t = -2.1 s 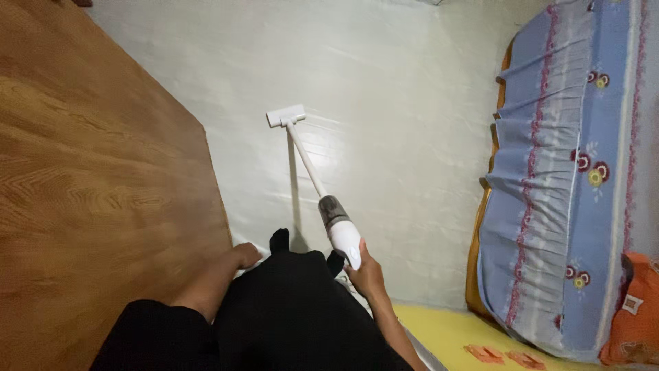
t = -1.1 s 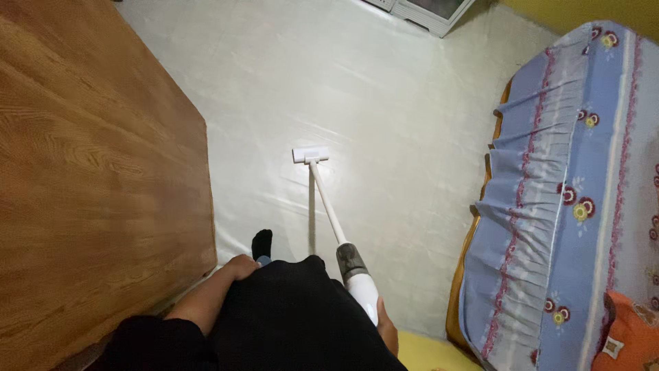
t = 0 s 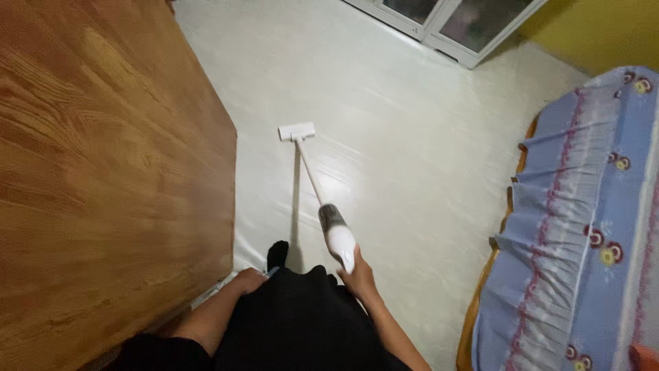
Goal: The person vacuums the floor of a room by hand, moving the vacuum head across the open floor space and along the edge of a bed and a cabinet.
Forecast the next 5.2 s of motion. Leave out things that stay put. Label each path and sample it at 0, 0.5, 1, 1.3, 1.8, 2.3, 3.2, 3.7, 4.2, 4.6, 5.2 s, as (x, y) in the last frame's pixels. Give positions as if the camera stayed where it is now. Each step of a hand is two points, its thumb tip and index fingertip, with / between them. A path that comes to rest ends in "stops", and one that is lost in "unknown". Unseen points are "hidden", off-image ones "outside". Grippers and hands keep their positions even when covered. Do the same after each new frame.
white stick vacuum cleaner: (329, 213) (319, 206) (326, 234) (315, 215) (320, 239) (327, 261) (316, 247) (313, 257) (339, 289) (334, 281) (340, 282)
left hand: (272, 276)/(266, 279) (260, 281)/(244, 285) (264, 279)/(255, 283) (270, 274)/(262, 280) (270, 280)/(265, 282) (262, 291)/(254, 295) (257, 301)/(253, 303) (252, 298)/(246, 298) (262, 293)/(257, 295) (254, 292)/(248, 296) (254, 294)/(246, 297)
right hand: (339, 271)/(360, 244) (329, 259)/(350, 233) (349, 287)/(361, 260) (335, 274)/(348, 241) (340, 288)/(353, 264) (354, 315)/(365, 290) (344, 304)/(353, 272) (342, 318)/(350, 286) (365, 360)/(375, 331) (365, 344)/(369, 328) (354, 356)/(368, 328)

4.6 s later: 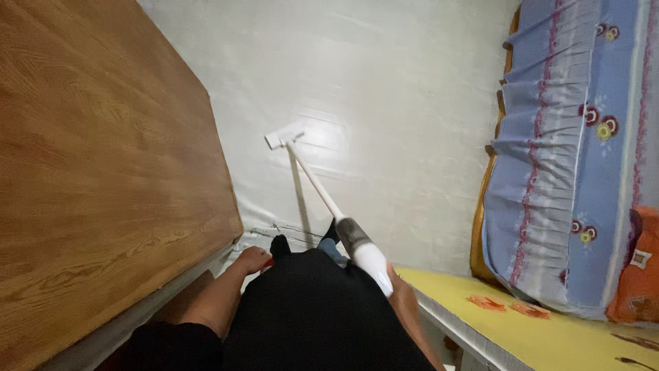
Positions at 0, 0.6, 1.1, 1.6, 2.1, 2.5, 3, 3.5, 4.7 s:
white stick vacuum cleaner: (348, 228) (355, 227) (373, 241) (386, 263) (414, 310) (407, 272) (417, 266) (386, 293) (404, 261)
left hand: (274, 254)/(269, 259) (274, 255)/(268, 260) (278, 253)/(268, 260) (293, 243)/(285, 245) (316, 231)/(306, 232) (333, 221)/(325, 218) (321, 186)/(310, 187) (319, 174)/(307, 173) (363, 162)/(352, 158)
right hand: (389, 278)/(390, 263) (381, 290)/(390, 263) (390, 314)/(406, 287) (400, 331)/(416, 310) (415, 357)/(433, 333) (413, 346)/(430, 331) (401, 314)/(421, 306) (384, 294)/(404, 292) (378, 283)/(396, 287)

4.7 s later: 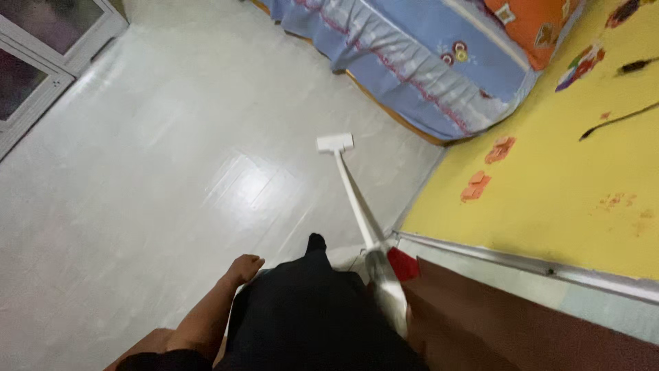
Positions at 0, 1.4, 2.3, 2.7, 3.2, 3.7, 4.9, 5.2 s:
white stick vacuum cleaner: (376, 259) (350, 214) (382, 220) (384, 230) (381, 223) (379, 202) (380, 185) (373, 222)
left hand: (268, 256)/(262, 257) (233, 180)/(226, 182) (251, 180)/(245, 186) (259, 180)/(253, 181) (267, 180)/(261, 185) (263, 172)/(254, 176) (255, 182)/(251, 182) (266, 191)/(258, 195)
right hand: (382, 302)/(395, 279) (321, 262)/(350, 261) (357, 263)/(380, 265) (355, 277)/(382, 279) (352, 273)/(376, 268) (347, 243)/(373, 247) (356, 226)/(377, 225) (352, 274)/(377, 271)

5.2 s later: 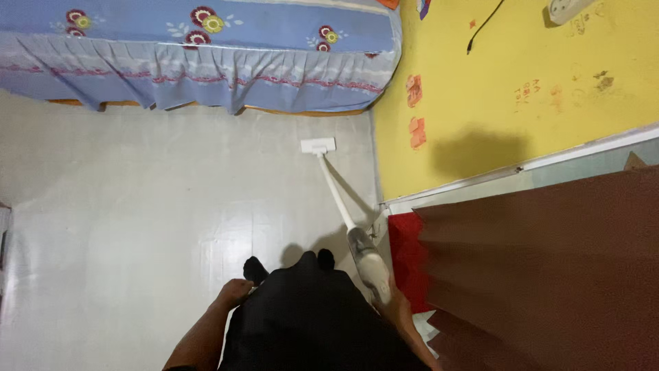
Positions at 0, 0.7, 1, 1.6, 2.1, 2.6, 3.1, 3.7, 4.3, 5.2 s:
white stick vacuum cleaner: (357, 238) (375, 242) (359, 209) (356, 222) (346, 247) (326, 232) (318, 209) (329, 209) (309, 210) (292, 218)
left hand: (256, 283)/(252, 290) (280, 275)/(277, 282) (265, 299)/(264, 297) (269, 274)/(268, 279) (235, 280)/(232, 287) (216, 266)/(212, 270) (221, 289)/(219, 291) (243, 304)/(238, 306) (219, 276)/(219, 279) (181, 261)/(175, 269)
right hand: (373, 297)/(389, 275) (398, 298)/(410, 267) (379, 262)/(393, 241) (365, 272)/(380, 258) (351, 296)/(369, 279) (326, 289)/(345, 271) (323, 265)/(347, 240) (346, 266)/(364, 240) (318, 266)/(341, 242) (291, 278)/(320, 254)

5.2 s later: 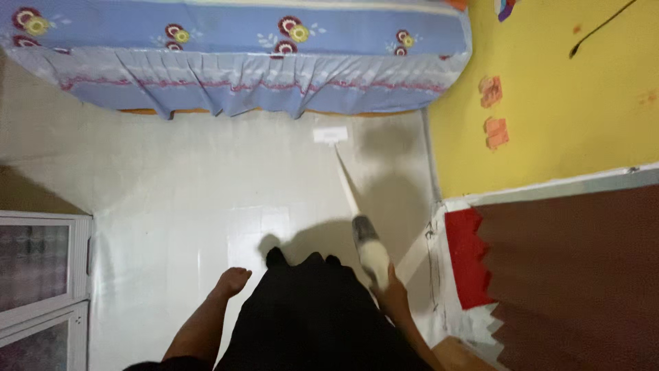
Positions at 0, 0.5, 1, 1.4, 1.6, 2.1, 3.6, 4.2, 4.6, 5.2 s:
white stick vacuum cleaner: (362, 226) (362, 206) (378, 237) (378, 252) (386, 245) (378, 248) (319, 197) (302, 206) (322, 231) (338, 231)
left hand: (254, 268)/(247, 276) (278, 286)/(271, 295) (283, 287)/(277, 292) (284, 278)/(281, 283) (280, 281)/(280, 285) (293, 284)/(289, 288) (226, 297)/(225, 294) (213, 298)/(210, 300) (227, 289)/(225, 291) (256, 292)/(250, 297)
right hand: (369, 285)/(393, 261) (373, 255)/(388, 237) (390, 292)/(411, 270) (389, 307)/(406, 289) (391, 302)/(413, 284) (394, 307)/(415, 283) (321, 252)/(350, 230) (310, 261)/(337, 232) (335, 291)/(359, 262) (359, 280)/(374, 257)

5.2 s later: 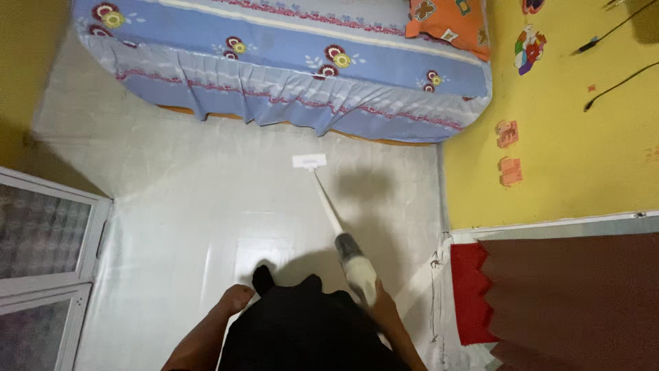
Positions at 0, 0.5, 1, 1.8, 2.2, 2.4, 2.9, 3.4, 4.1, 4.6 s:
white stick vacuum cleaner: (346, 243) (351, 240) (350, 227) (338, 222) (330, 237) (333, 207) (332, 226) (313, 231) (286, 203) (277, 217)
left hand: (258, 288)/(251, 293) (261, 289)/(252, 293) (267, 285)/(260, 291) (230, 266)/(224, 269) (209, 281)/(210, 282) (225, 266)/(216, 274) (230, 270)/(227, 277) (224, 267)/(220, 275) (194, 262)/(192, 269) (181, 259)/(176, 266)
right hand: (359, 294)/(378, 275) (363, 295)/(384, 271) (361, 280)/(381, 261) (335, 278)/(360, 263) (327, 293)/(344, 280) (329, 256)/(351, 242) (332, 279)/(355, 262) (319, 278)/(341, 268) (281, 255)/(309, 243) (273, 273)/(304, 251)

